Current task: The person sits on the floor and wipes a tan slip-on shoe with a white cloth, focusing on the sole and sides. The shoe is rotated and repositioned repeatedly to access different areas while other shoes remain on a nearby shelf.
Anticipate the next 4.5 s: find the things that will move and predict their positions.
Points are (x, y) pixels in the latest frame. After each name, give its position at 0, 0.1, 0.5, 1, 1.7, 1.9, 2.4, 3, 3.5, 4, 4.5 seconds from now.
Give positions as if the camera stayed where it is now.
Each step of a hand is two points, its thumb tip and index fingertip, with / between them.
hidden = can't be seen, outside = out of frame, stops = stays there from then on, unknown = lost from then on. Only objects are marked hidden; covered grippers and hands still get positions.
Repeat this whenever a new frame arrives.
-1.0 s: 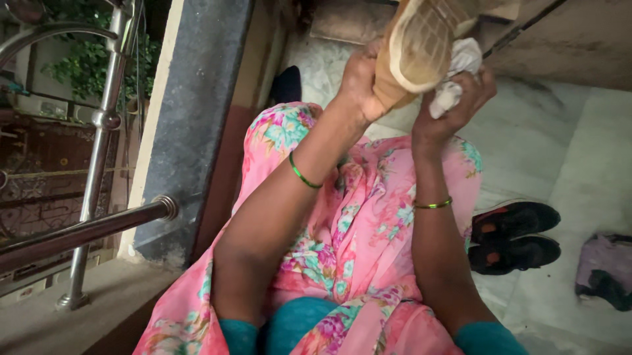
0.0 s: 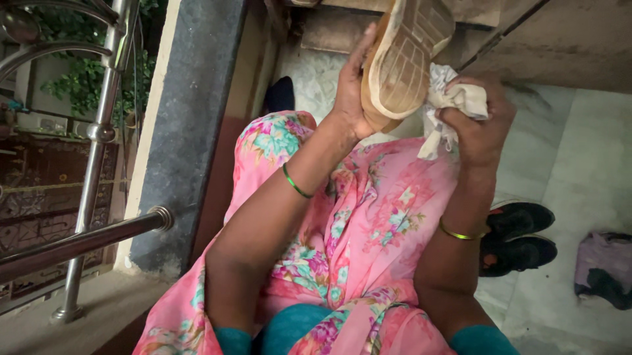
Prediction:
tan slip-on shoe: (407, 54) (412, 54) (405, 51) (429, 76) (444, 68) (438, 55) (404, 35) (386, 24) (441, 24) (444, 39) (436, 42)
white cloth: (451, 104) (455, 95) (446, 103) (488, 83) (482, 97) (471, 94) (427, 116) (430, 119) (475, 77) (483, 83) (470, 85)
left hand: (370, 32)/(414, 39) (379, 37)/(419, 44) (372, 33)/(410, 38) (396, 60)/(432, 71) (403, 53)/(441, 66) (400, 41)/(440, 52) (396, 15)/(415, 13) (403, 17)/(404, 12) (422, 99)/(441, 68) (433, 111)/(441, 88) (384, 34)/(420, 38)
right hand: (444, 110)/(456, 87) (450, 102)/(464, 81) (442, 110)/(455, 92) (480, 86)/(503, 72) (473, 92)/(485, 72) (457, 88)/(464, 71) (434, 94)/(425, 85) (435, 112)/(436, 93) (477, 65)/(492, 56) (459, 80)/(487, 69) (446, 85)/(477, 76)

